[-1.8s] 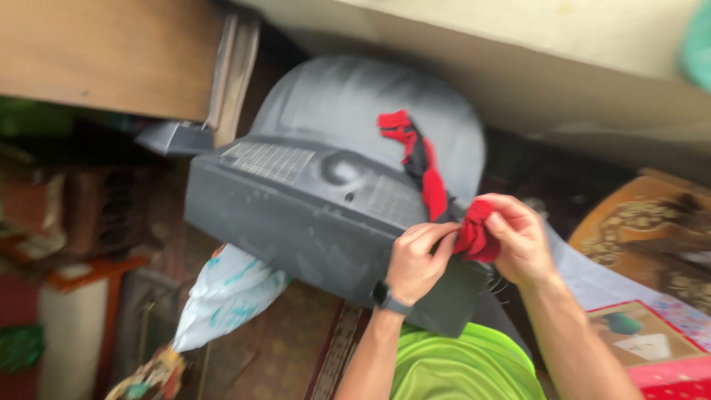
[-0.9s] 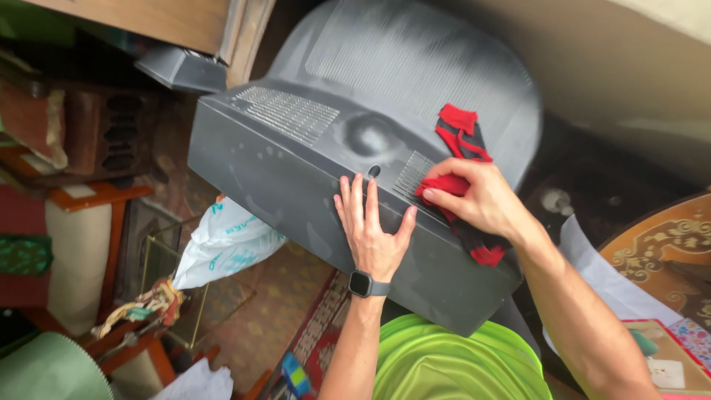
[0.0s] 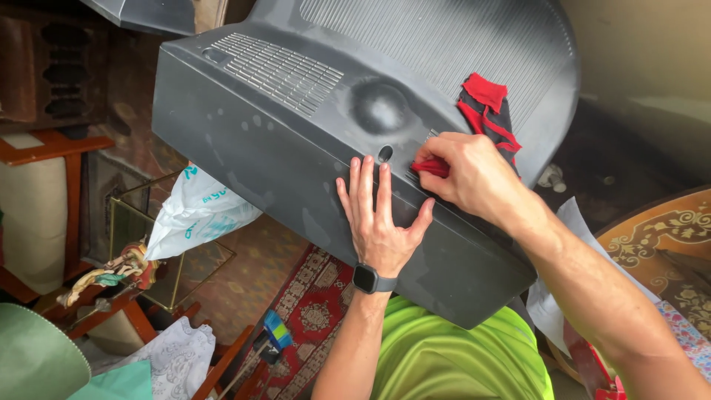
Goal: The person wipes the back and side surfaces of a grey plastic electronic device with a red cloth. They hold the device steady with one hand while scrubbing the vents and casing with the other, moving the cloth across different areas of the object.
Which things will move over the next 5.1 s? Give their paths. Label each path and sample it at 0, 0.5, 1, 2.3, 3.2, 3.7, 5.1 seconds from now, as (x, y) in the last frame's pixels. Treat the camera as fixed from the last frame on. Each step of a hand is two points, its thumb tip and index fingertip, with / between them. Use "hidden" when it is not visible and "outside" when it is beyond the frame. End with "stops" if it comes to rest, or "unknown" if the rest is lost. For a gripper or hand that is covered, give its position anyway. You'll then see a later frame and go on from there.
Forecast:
red and black cloth: (484, 124) (475, 158) (482, 120) (482, 119) (449, 157) (454, 168) (500, 155)
left hand: (432, 198)/(386, 164) (431, 198)/(385, 165) (431, 197)/(384, 163) (433, 197)/(387, 168) (437, 194)/(391, 169) (435, 195)/(389, 170) (416, 199)/(408, 170)
right hand: (422, 176)/(420, 163) (452, 179)/(447, 166) (426, 173)/(423, 154) (425, 179)/(421, 164) (429, 169)/(423, 158) (431, 179)/(426, 161) (487, 183)/(484, 163)

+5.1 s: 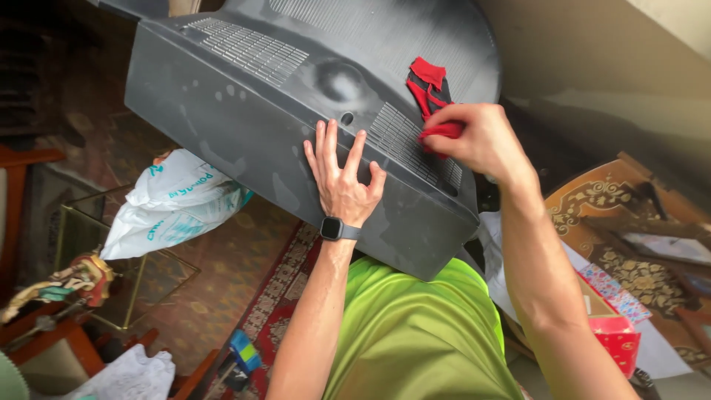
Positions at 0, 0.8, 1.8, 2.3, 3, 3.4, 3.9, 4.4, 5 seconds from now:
red and black cloth: (438, 117) (432, 94) (433, 98) (436, 99) (434, 101) (462, 121) (466, 125) (457, 113) (449, 101)
right hand: (429, 141)/(426, 125) (387, 152)/(382, 142) (392, 156)/(389, 142) (389, 155)/(387, 144) (397, 160)/(395, 149) (474, 167)/(476, 153) (455, 183)/(454, 169) (377, 133)/(373, 122) (401, 149)/(399, 148)

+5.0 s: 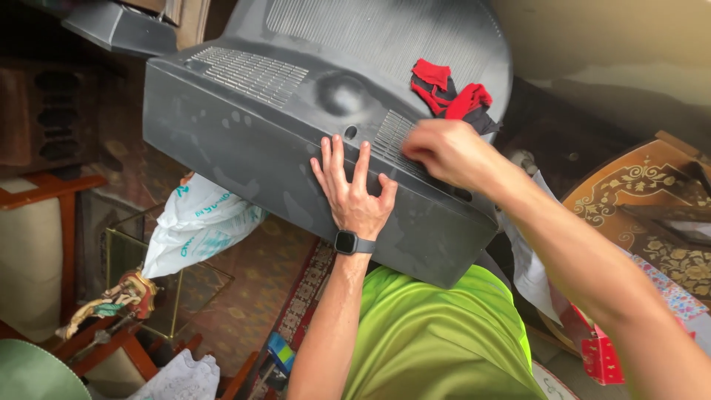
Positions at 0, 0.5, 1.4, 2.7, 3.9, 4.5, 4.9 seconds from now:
red and black cloth: (458, 102) (457, 108) (458, 107) (459, 99) (486, 162) (465, 123) (465, 110)
right hand: (411, 156)/(409, 155) (427, 169)/(424, 169) (370, 136)/(372, 134) (396, 137)/(397, 133) (494, 161)/(472, 166) (455, 175)/(449, 171) (398, 135)/(394, 141)

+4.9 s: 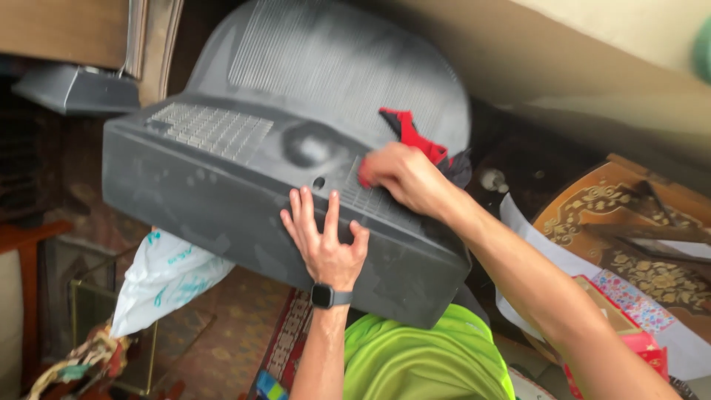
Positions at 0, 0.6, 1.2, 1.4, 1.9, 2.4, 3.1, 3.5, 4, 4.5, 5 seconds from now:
red and black cloth: (428, 150) (430, 146) (423, 145) (412, 139) (419, 144) (388, 150) (419, 145) (419, 146) (418, 148) (420, 141) (424, 146)
right hand: (366, 176)/(363, 183) (358, 168)/(355, 175) (356, 179)/(355, 152) (373, 180)/(368, 163) (356, 179)/(347, 170) (364, 164)/(361, 138) (359, 184)/(354, 169) (345, 172)/(346, 156) (353, 188)/(352, 173) (358, 177)/(363, 161) (368, 194)/(368, 181)

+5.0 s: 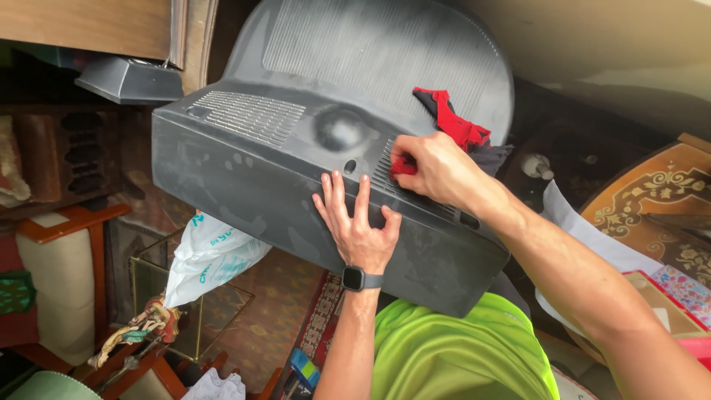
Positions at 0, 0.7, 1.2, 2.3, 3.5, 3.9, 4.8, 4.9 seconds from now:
red and black cloth: (460, 129) (458, 133) (459, 134) (461, 125) (461, 125) (458, 130) (475, 150) (468, 140)
right hand: (400, 180)/(400, 166) (406, 189)/(407, 174) (451, 183)/(446, 168) (406, 166)/(402, 155) (401, 161)/(400, 157) (378, 147)/(380, 141) (489, 201)/(486, 192) (467, 186)/(461, 177)

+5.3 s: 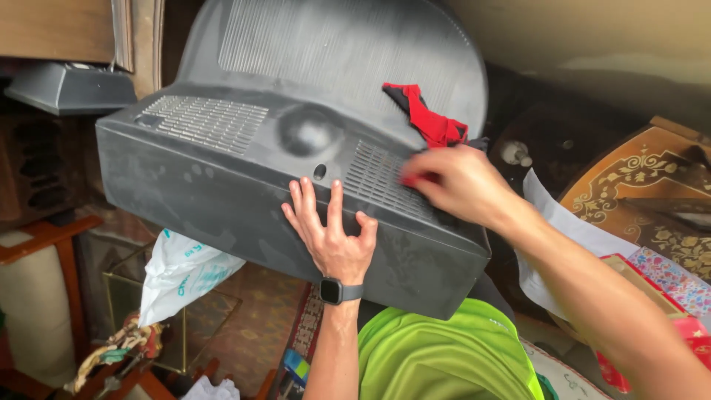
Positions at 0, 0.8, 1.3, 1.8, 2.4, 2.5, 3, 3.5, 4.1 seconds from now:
red and black cloth: (439, 129) (440, 141) (440, 140) (437, 146) (441, 138) (438, 134) (437, 128) (476, 238) (388, 195)
left hand: (356, 215)/(338, 182) (355, 216)/(337, 183) (357, 216)/(338, 184) (356, 217)/(337, 183) (356, 215)/(337, 183) (353, 212)/(337, 181) (359, 209)/(352, 184) (470, 244)/(484, 225) (328, 232)/(315, 198)
right hand: (416, 184)/(405, 179) (361, 179)/(348, 175) (398, 194)/(385, 195) (428, 210)/(412, 216) (374, 177)/(366, 177) (362, 172)/(351, 170) (374, 155)/(362, 150) (510, 247)/(495, 227) (373, 191)/(375, 158)

